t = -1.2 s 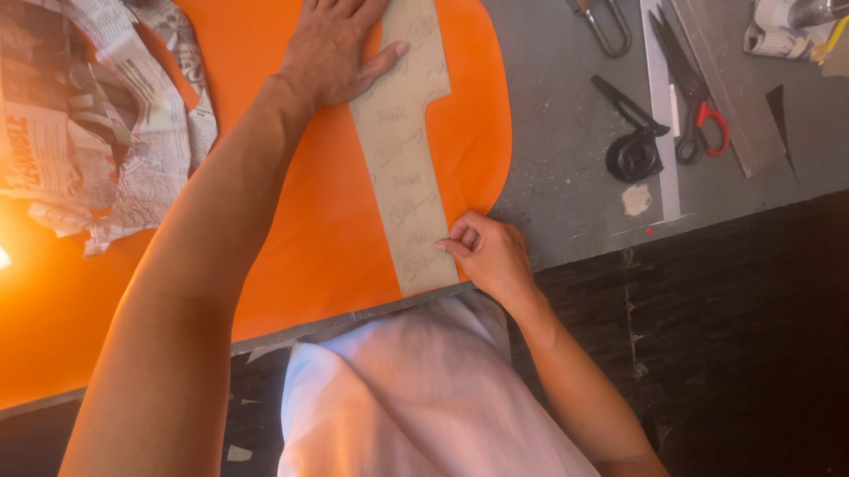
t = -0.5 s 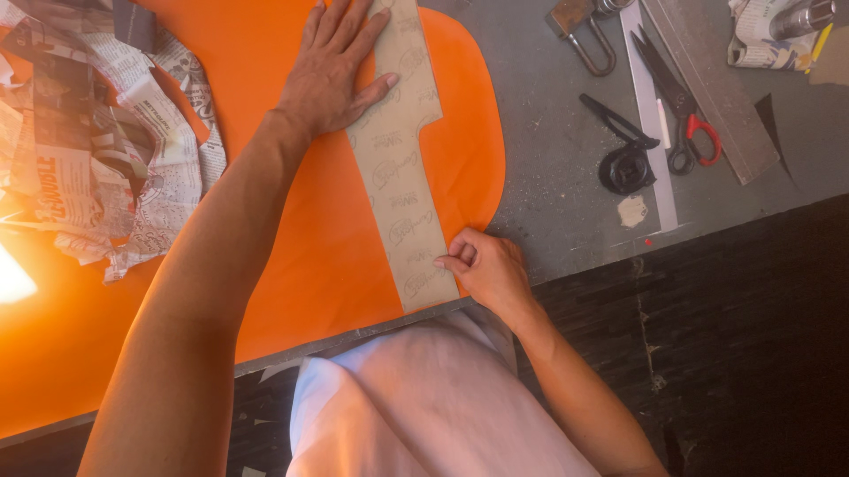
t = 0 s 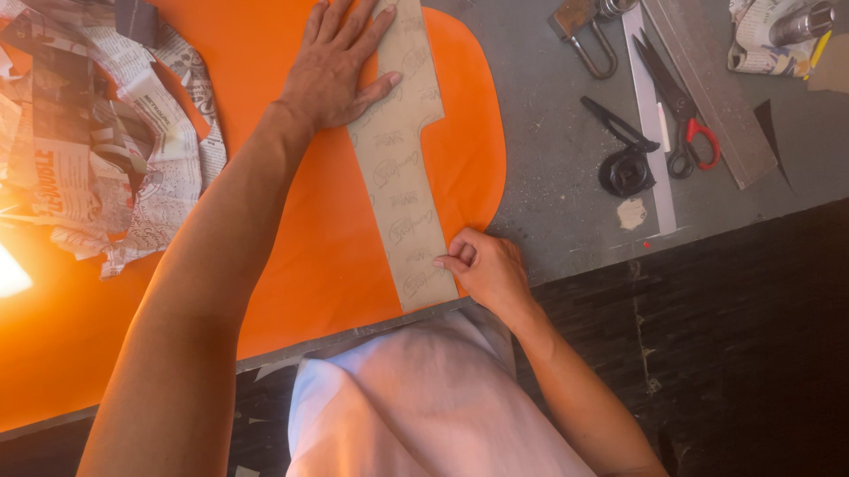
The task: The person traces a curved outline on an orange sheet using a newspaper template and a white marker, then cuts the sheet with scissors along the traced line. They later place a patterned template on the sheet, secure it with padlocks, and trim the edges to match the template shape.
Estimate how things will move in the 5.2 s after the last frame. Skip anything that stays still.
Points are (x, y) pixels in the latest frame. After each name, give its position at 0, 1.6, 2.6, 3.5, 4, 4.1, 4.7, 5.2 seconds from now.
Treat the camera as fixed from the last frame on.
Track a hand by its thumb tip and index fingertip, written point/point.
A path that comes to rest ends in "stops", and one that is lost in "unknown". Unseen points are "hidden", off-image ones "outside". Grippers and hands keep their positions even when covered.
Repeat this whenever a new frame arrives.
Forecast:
rusty brown padlock: (584, 30) (468, 143) (397, 268) stops
chrome metal socket: (614, 5) (614, 5) (574, 11) (384, 95) stops
right hand: (436, 261)/(456, 256) (457, 190)/(462, 163) (548, 34)/outside outside outside outside outside outside

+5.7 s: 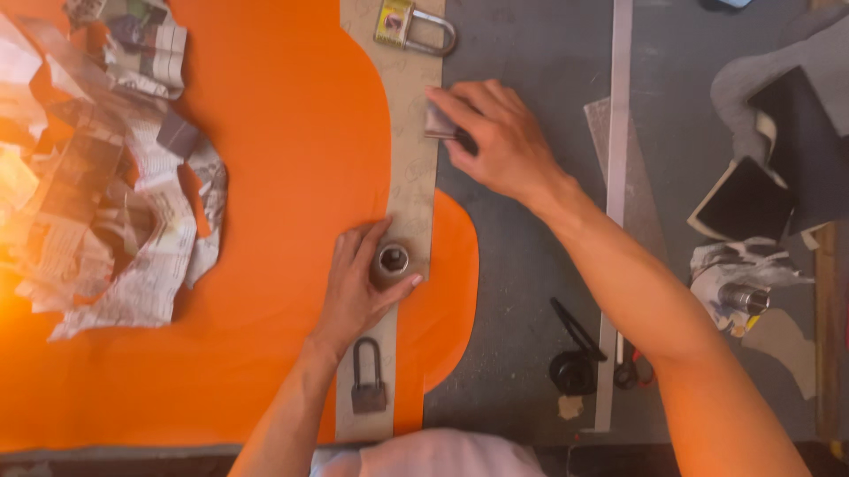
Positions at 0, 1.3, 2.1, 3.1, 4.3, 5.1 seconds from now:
chrome metal socket: (391, 260) (416, 334) stops
scissors with red and black handles: (627, 367) outside outside outside outside outside
left hand: (421, 275)/(388, 213) (358, 473)/(368, 452) (379, 471)/(396, 448) (378, 465)/(393, 447) outside/(383, 432) outside/(382, 434)
right hand: (459, 140)/(441, 90) (598, 471)/(620, 429) outside outside outside outside

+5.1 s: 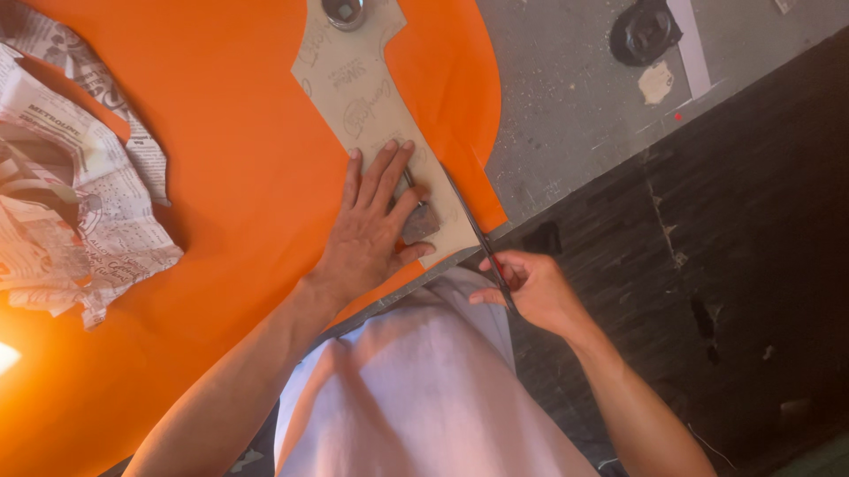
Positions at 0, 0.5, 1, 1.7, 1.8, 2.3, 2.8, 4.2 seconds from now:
scissors with red and black handles: (480, 238) (473, 226) (478, 224) (483, 239) (482, 239) (478, 232) (478, 230) (470, 215)
left hand: (431, 254)/(421, 200) (431, 252)/(424, 187) (432, 225)/(413, 164) (415, 201)/(418, 163) (414, 202)/(419, 163) (415, 203)/(419, 163) (415, 202)/(419, 162) (408, 191)/(411, 149)
right hand: (474, 302)/(486, 276) (468, 289)/(482, 265) (469, 283)/(480, 260) (476, 296)/(483, 268) (475, 298)/(483, 269) (468, 289)/(484, 266) (469, 291)/(484, 265) (453, 271)/(466, 253)

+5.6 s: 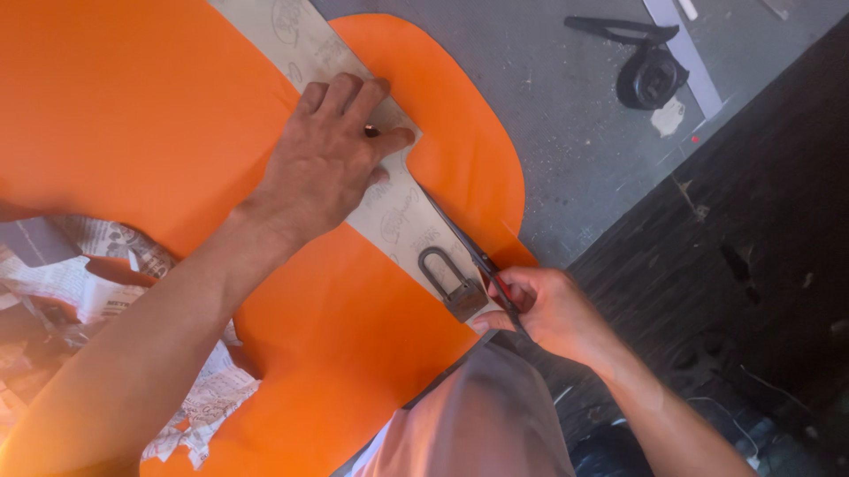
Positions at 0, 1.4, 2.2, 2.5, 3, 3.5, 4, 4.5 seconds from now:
scissors with red and black handles: (484, 262) (430, 258) (386, 260) (375, 260) (366, 255) (354, 247) (349, 235) (350, 227)
left hand: (381, 180)/(408, 137) (373, 174)/(391, 138) (370, 179)/(387, 141) (368, 179)/(387, 140) (366, 177)/(390, 137) (363, 179)/(388, 135) stops
right hand: (475, 325)/(495, 305) (412, 325)/(432, 313) (348, 318)/(368, 322) (335, 314)/(354, 318) (320, 303)/(336, 303) (302, 284)/(317, 293) (295, 272)/(312, 281) (295, 264)/(312, 273)

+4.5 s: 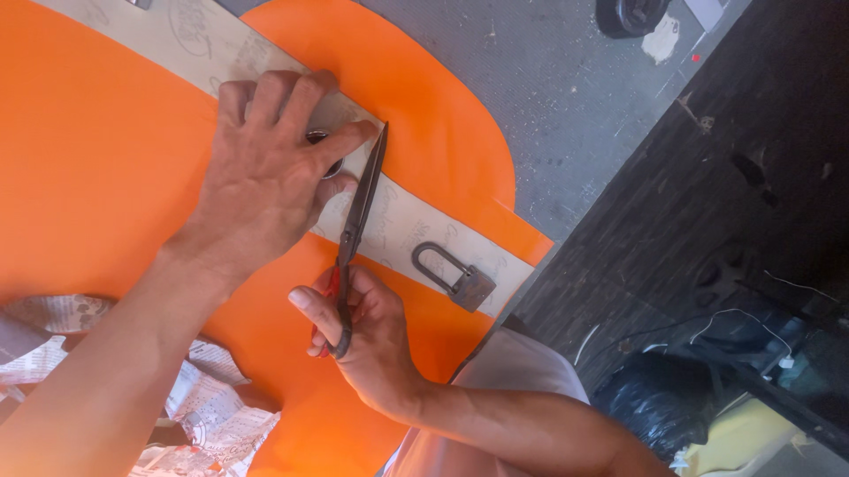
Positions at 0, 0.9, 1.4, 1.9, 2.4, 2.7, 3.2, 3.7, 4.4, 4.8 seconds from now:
scissors with red and black handles: (350, 241) (480, 199) (484, 194) (461, 174) (432, 152) (419, 141) (404, 130) (388, 115) (521, 165) (689, 224)
curved orange offcut: hidden hidden hidden hidden hidden hidden hidden (412, 106) (540, 146) hidden
left hand: (350, 183)/(372, 129) (370, 184)/(332, 97) (370, 196)/(320, 124) (372, 196)/(328, 145) (370, 195)/(327, 145) (371, 193)/(327, 143) (372, 194)/(330, 143) (373, 192)/(331, 145) (380, 192)/(312, 122) (454, 327)/(448, 317)
right hand: (298, 295)/(318, 298) (494, 273)/(498, 248) (499, 262)/(507, 239) (477, 249)/(489, 223) (449, 231)/(461, 203) (442, 222)/(451, 194) (426, 211)/(438, 183) (410, 198)/(425, 169) (535, 229)/(549, 201) (710, 275)/(703, 247)

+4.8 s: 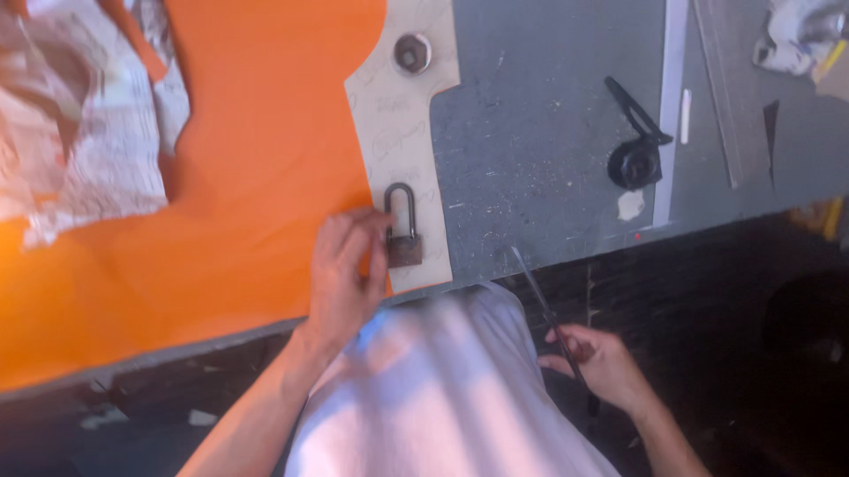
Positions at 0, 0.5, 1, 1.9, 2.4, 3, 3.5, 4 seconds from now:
scissors with red and black handles: (552, 319) (529, 274) (522, 272) (505, 268) (498, 274) (486, 280) (478, 288) (473, 288)
left hand: (378, 237)/(387, 219) (410, 262)/(352, 239) (403, 273)/(356, 258) (393, 308)/(398, 289) (394, 318)/(388, 290) (379, 321)/(369, 285) (370, 321)/(361, 282) (372, 322)/(373, 277)
right hand: (545, 363)/(550, 342) (565, 325)/(554, 292) (565, 316)/(552, 283) (556, 310)/(551, 277) (543, 320)/(539, 285) (529, 326)/(527, 294) (522, 331)/(519, 299) (519, 333)/(516, 301)

